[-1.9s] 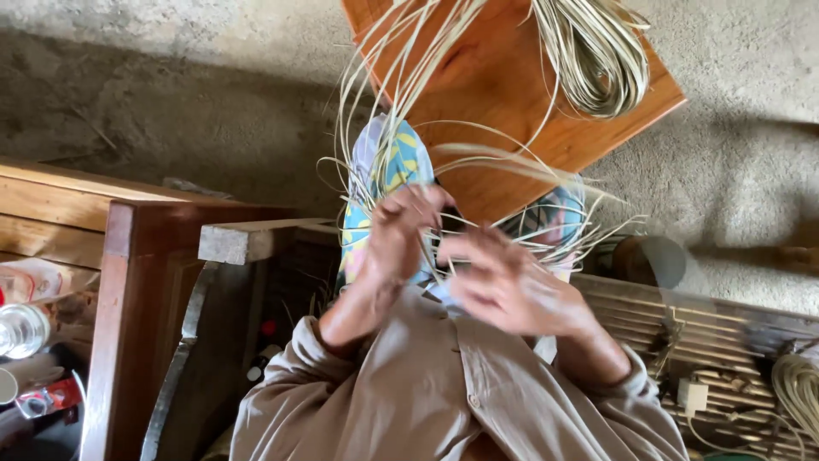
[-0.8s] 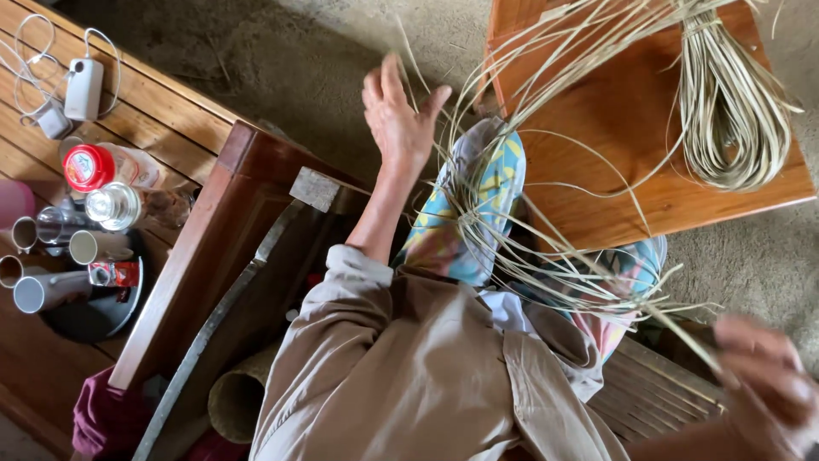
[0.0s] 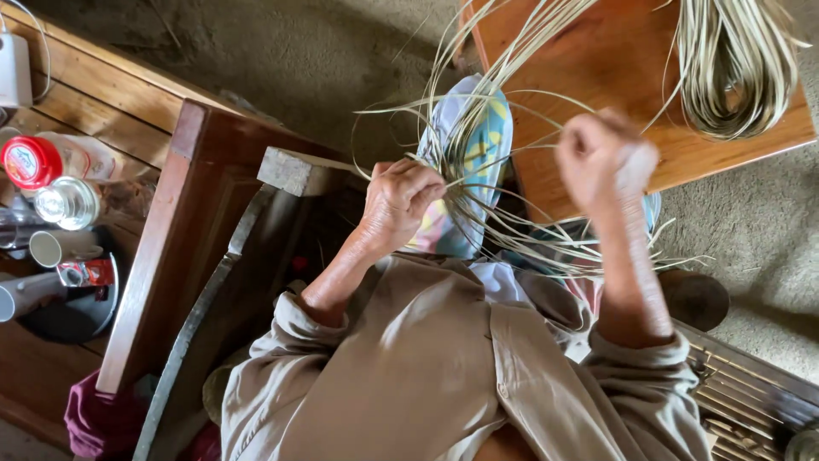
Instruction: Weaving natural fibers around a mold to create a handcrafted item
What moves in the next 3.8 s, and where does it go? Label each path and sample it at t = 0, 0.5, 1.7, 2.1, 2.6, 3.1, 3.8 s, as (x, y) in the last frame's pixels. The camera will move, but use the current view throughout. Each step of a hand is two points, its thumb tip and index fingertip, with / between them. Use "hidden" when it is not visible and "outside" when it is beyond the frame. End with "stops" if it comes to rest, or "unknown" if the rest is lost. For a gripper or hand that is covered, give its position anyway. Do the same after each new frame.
right hand: (566, 139)/(563, 141) (458, 223)/(453, 207) (493, 221)/(481, 214) (457, 194)/(436, 178) (449, 183)/(439, 177) (464, 197)/(455, 200) (450, 242)/(462, 226)

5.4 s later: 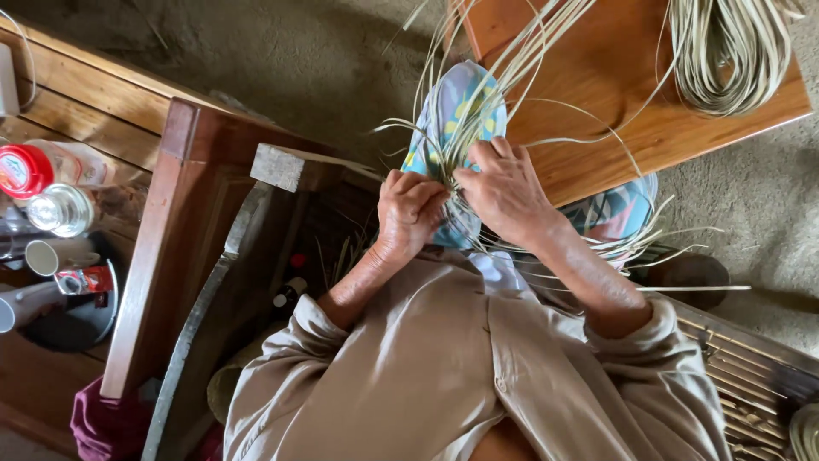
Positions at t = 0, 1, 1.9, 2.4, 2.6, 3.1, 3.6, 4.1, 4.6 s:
partly woven bunch of pale fiber strips: (452, 187) (454, 200) (457, 161) (455, 166) (457, 163) (457, 162) (455, 163) (453, 160) (447, 153)
left hand: (450, 193)/(444, 188) (447, 180)/(438, 192) (448, 162)/(442, 160) (450, 174)/(444, 159) (455, 171)/(443, 162) (442, 151)/(430, 172) (452, 169)/(442, 162) stops
right hand: (467, 185)/(467, 182) (453, 237)/(455, 244) (471, 194)/(470, 194) (462, 157)/(469, 133) (469, 146)/(463, 116) (466, 194)/(464, 203) (583, 192)/(592, 175) (552, 147)/(560, 127) (456, 169)/(454, 154)

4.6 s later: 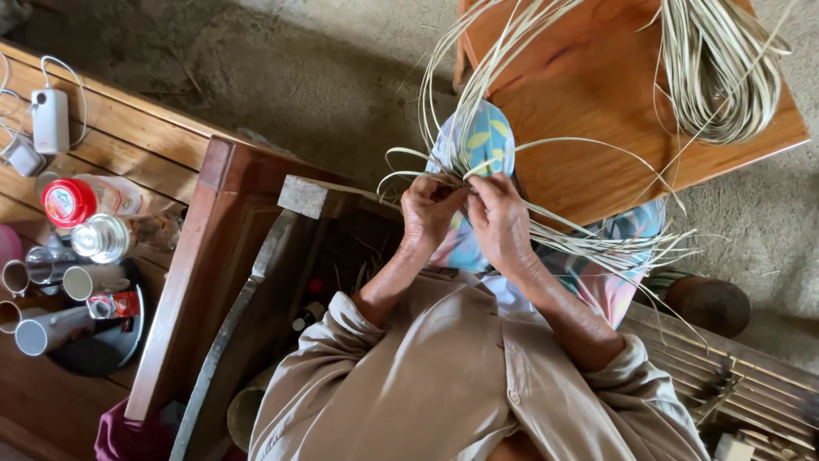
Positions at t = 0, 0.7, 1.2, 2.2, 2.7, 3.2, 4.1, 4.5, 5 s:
left hand: (469, 191)/(455, 185) (473, 190)/(460, 180) (473, 187)/(459, 182) (458, 189)/(467, 182) (446, 142)/(440, 144) (449, 174)/(438, 174) (465, 190)/(458, 185) stops
right hand: (472, 193)/(470, 179) (467, 171)/(473, 164) (466, 173)/(472, 168) (455, 202)/(461, 196) (459, 202)/(459, 197) (459, 204)/(459, 199) (470, 200)/(469, 198) (464, 202)/(464, 198) (462, 197)/(459, 189)

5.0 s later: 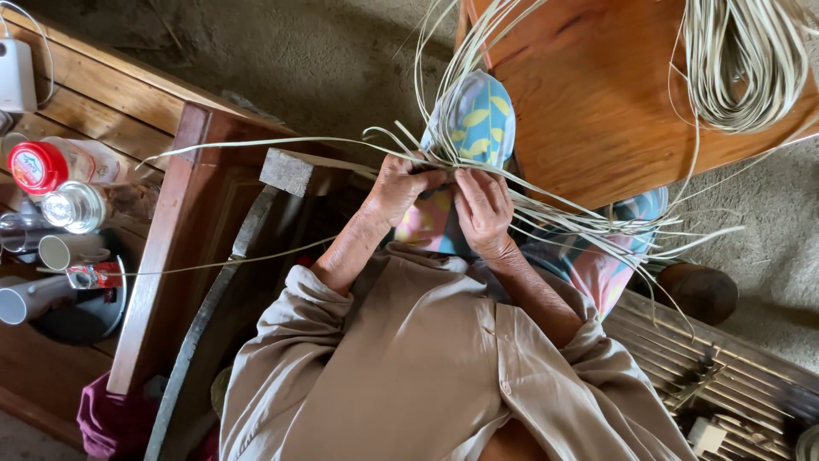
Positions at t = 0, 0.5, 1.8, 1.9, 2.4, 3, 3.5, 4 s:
right hand: (458, 181)/(455, 172) (457, 176)/(456, 167) (459, 182)/(457, 169) (445, 176)/(447, 167) (437, 168)/(441, 163) (452, 199)/(452, 193) (489, 179)/(490, 173) (480, 191)/(476, 190)

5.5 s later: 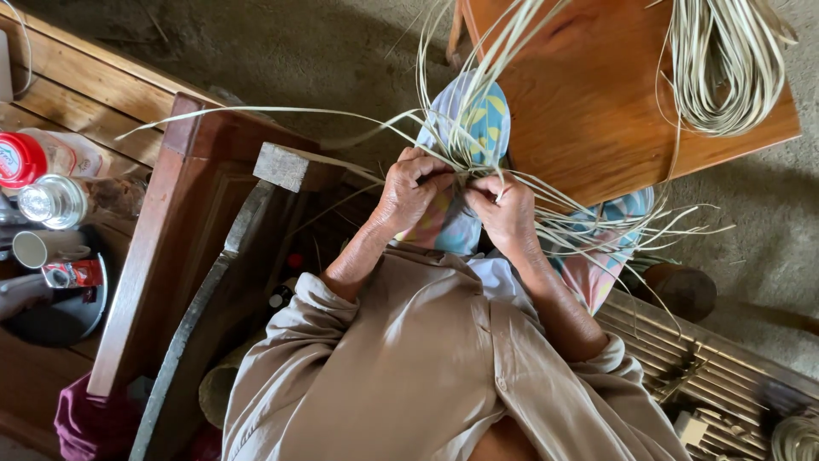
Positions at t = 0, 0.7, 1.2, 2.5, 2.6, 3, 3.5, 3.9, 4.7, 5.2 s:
right hand: (465, 192)/(469, 188) (470, 200)/(476, 197) (466, 180)/(453, 169) (452, 176)/(457, 179) (452, 188)/(457, 189) (461, 202)/(475, 184) (471, 201)/(478, 200) (463, 185)/(467, 183) (466, 180)/(457, 169) (451, 165)/(457, 160)

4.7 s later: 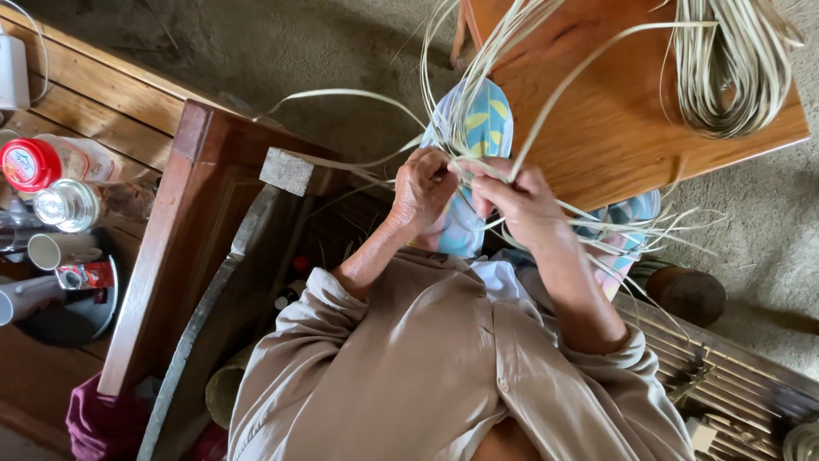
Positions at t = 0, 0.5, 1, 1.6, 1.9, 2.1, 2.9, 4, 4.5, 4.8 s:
left hand: (458, 171)/(448, 171) (448, 171)/(449, 169) (455, 171)/(451, 167) (462, 179)/(452, 173) (464, 177)/(453, 173) (464, 176)/(452, 175) (454, 171)/(448, 177) (461, 169)/(452, 175) (459, 172)/(449, 159) (454, 135)/(444, 150)
right hand: (468, 181)/(459, 170) (454, 166)/(460, 161) (458, 203)/(462, 189) (465, 185)/(470, 188) (468, 188)/(472, 187) (464, 196)/(465, 194) (477, 178)/(481, 167) (732, 226)/(747, 221) (453, 235)/(475, 177) (479, 202)/(470, 190)

